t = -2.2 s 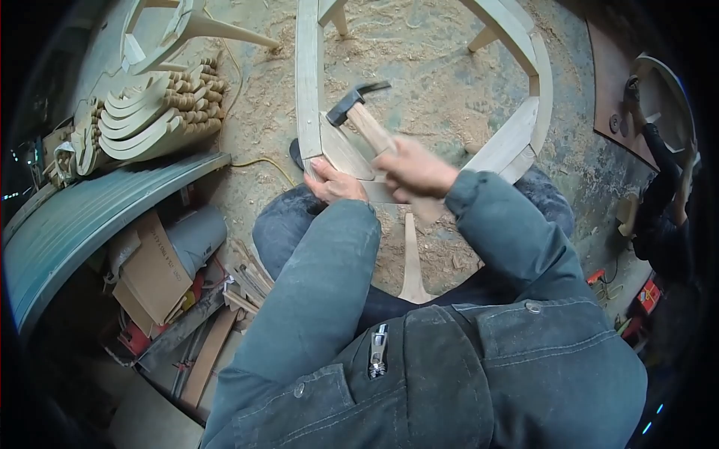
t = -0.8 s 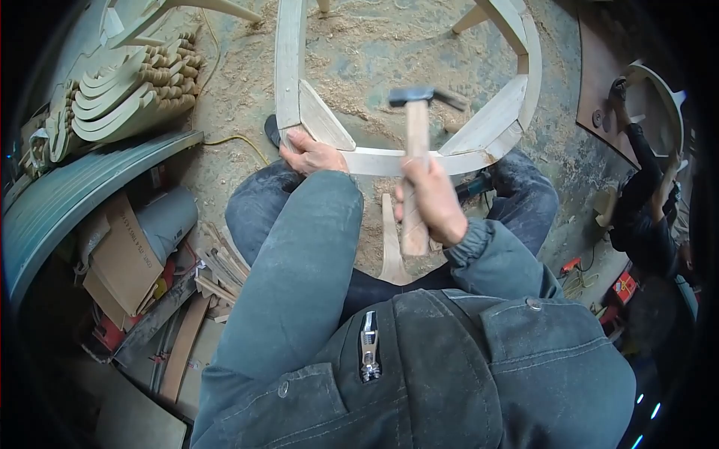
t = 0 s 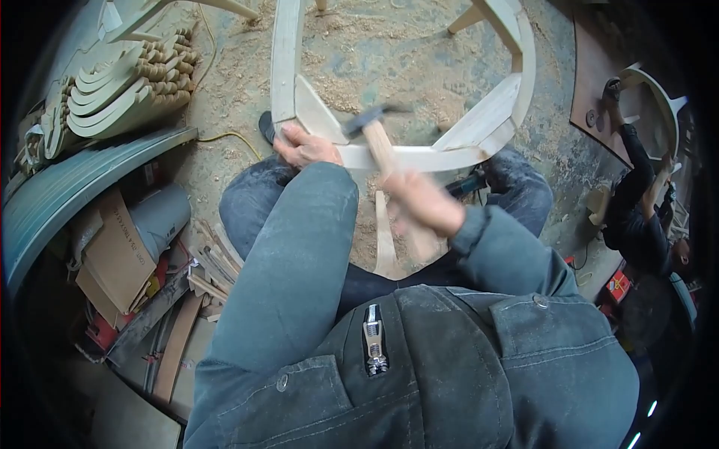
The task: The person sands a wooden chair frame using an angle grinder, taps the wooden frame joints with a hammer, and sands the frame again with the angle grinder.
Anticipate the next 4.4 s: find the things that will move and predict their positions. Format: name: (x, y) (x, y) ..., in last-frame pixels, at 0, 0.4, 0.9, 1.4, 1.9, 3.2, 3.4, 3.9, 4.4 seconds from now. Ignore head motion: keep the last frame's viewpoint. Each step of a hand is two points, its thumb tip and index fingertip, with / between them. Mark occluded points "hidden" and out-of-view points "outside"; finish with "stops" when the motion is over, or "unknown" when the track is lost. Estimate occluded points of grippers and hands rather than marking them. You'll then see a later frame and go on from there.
claw hammer with wooden handle: (381, 152) (371, 136) (311, 38) (332, 24) (337, 42) (496, 232) (501, 231) (509, 220) (462, 80)
round wooden chair frame: (402, 70) (384, 52) (350, 69) (351, 65) (358, 50) (422, 80) (398, 101) (351, 116) (349, 105)
left hand: (285, 128)/(277, 137) (282, 130)/(275, 139) (296, 113)/(271, 133) (296, 111)/(270, 130) (299, 110)/(273, 127) (418, 188)/(401, 157) (393, 207)/(374, 179) (271, 107)/(252, 92) (267, 85)/(251, 72)
right hand: (394, 170)/(392, 182) (385, 178)/(388, 164) (316, 98)/(321, 72) (320, 87)/(332, 79) (325, 85)/(338, 74) (465, 257)/(468, 249) (469, 253)/(472, 244) (485, 251)/(492, 239) (485, 116)/(498, 103)

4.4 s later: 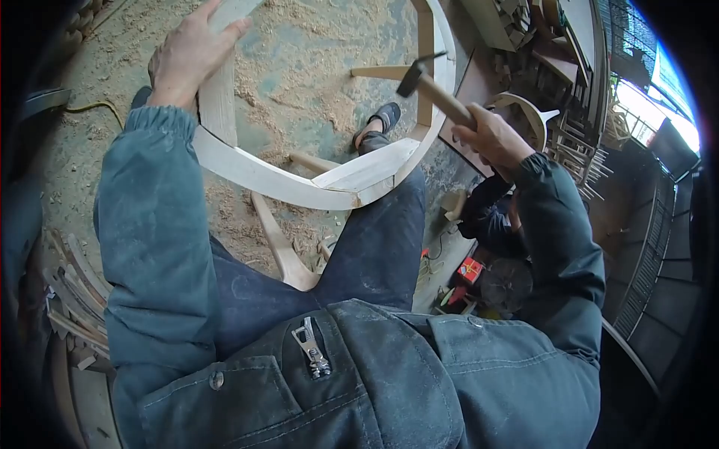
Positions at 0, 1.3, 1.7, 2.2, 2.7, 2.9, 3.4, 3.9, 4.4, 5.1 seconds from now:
claw hammer with wooden handle: (439, 98) (362, 100) (351, 125) (355, 174) (373, 228) (385, 238) (414, 250) (393, 250) (378, 247) (394, 250)
round wooden chair frame: (326, 84) (319, 103) (311, 111) (327, 83) (359, 90) (361, 95) (359, 95) (295, 48) (265, 58) (253, 58)
left hand: (245, 23)/(220, 2) (251, 23)/(235, 2) (251, 31)/(233, 11) (253, 24)/outside (230, 90)/(164, 67) (289, 170)/(211, 160) (297, 173)/(227, 168) (174, 89)/(148, 63) (255, 157)/(214, 163) (229, 148)/(197, 163)
right hand: (456, 132)/(461, 124) (395, 164)/(375, 123) (394, 168)/(366, 138) (387, 206)/(374, 168) (365, 268)/(362, 250) (375, 272)/(372, 259) (398, 275)/(395, 261) (383, 279)/(382, 264) (366, 267)/(367, 259) (371, 281)/(378, 266)

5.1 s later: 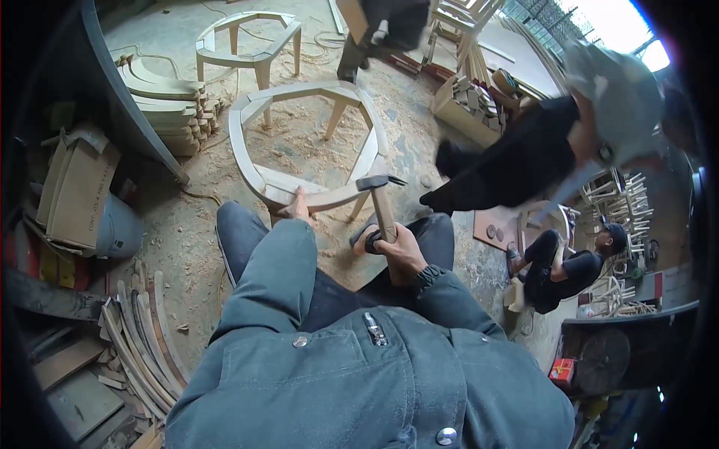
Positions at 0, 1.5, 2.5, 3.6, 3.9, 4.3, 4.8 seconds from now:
claw hammer with wooden handle: (383, 211) (412, 172) (343, 117) (381, 137) (340, 124) (347, 146) (355, 145)
round wooden chair frame: (308, 148) (331, 150) (312, 156) (315, 148) (313, 152) stops
left hand: (298, 185)/(280, 211) (289, 168)/(260, 154) (271, 153)/(254, 144) (275, 143)/(258, 134) stops
right hand: (377, 240)/(382, 234) (407, 188)/(410, 184) (363, 127)/(350, 120) (391, 136)/(384, 132) (359, 130)/(348, 120) (367, 150)/(353, 142) (380, 152)/(365, 145)

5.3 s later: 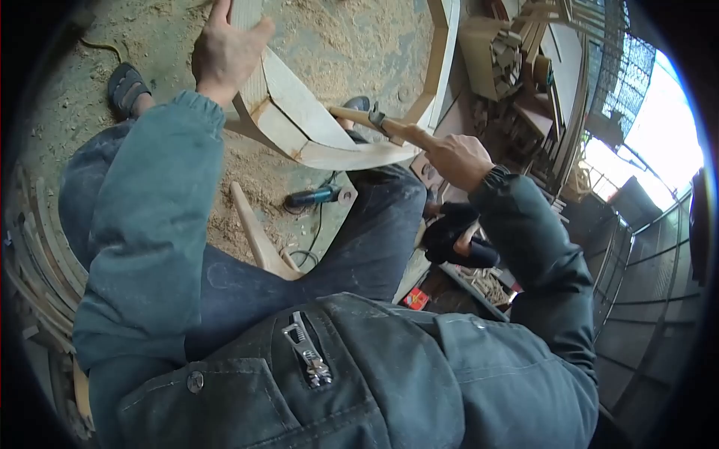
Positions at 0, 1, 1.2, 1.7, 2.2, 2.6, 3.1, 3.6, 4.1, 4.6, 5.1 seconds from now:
claw hammer with wooden handle: (401, 131) (403, 115) (403, 133) (406, 137) (409, 131) (410, 125) (393, 134) (354, 162) (395, 127) (434, 194) (327, 254)
round wooden chair frame: (340, 67) (335, 73) (333, 69) (333, 73) (332, 66) (331, 66) (328, 55) (314, 74) (314, 72) (328, 54) (347, 35)
left hand: (265, 11)/outside (277, 14)/outside (279, 14)/outside (281, 16)/outside (279, 15)/outside (277, 16)/outside (289, 17)/outside (285, 17)/outside (283, 17)/outside (271, 16)/outside (209, 129)/(212, 75)
right hand: (430, 148)/(412, 122) (445, 152)/(438, 119) (445, 163)/(433, 136) (445, 163)/(434, 132) (447, 159)/(438, 129) (447, 152)/(439, 121) (433, 167)/(437, 140) (422, 167)/(412, 145) (428, 160)/(423, 135) (458, 229)/(457, 217) (345, 266)/(342, 265)

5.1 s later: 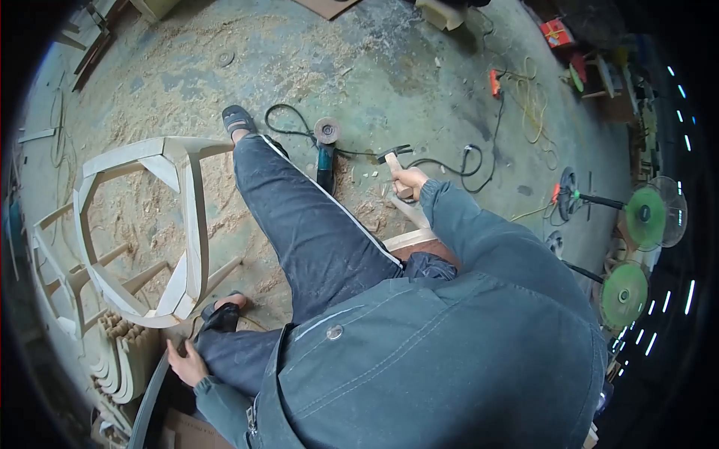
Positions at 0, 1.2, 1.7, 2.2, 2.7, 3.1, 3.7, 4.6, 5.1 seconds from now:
claw hammer with wooden handle: (395, 167) (370, 124) (367, 120) (364, 117) stops
teal angle grinder: (326, 155) (326, 155) (326, 155) (326, 155) (326, 155) (324, 145) (323, 125) (200, 263) (220, 242)
right hand: (390, 178)/(390, 179) (375, 188)/(373, 174) unknown

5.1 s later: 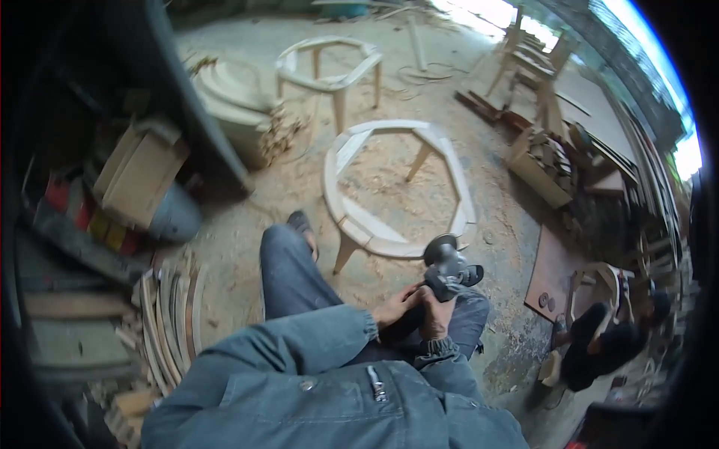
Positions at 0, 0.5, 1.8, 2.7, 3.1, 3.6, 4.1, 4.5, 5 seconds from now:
teal angle grinder: (436, 287) (418, 282) (449, 301) (445, 291) (434, 295) (423, 276) (405, 277) (407, 278) (418, 285)
left hand: (419, 292)/(425, 284) (404, 282)/(420, 287) (305, 333)/(287, 334) (335, 215)/(338, 222) (353, 224)/(346, 227) (389, 258)/(394, 277) (398, 254)/(404, 273) (400, 256)/(410, 266) (411, 265)/(419, 268)
right hand: (423, 290)/(438, 275) (410, 286)/(442, 266) (465, 292)/(466, 283) (471, 280)/(458, 276) (447, 274)/(436, 273) (407, 261)/(418, 251) (392, 272)/(403, 257) (394, 277)/(403, 259) (404, 277)/(417, 265)

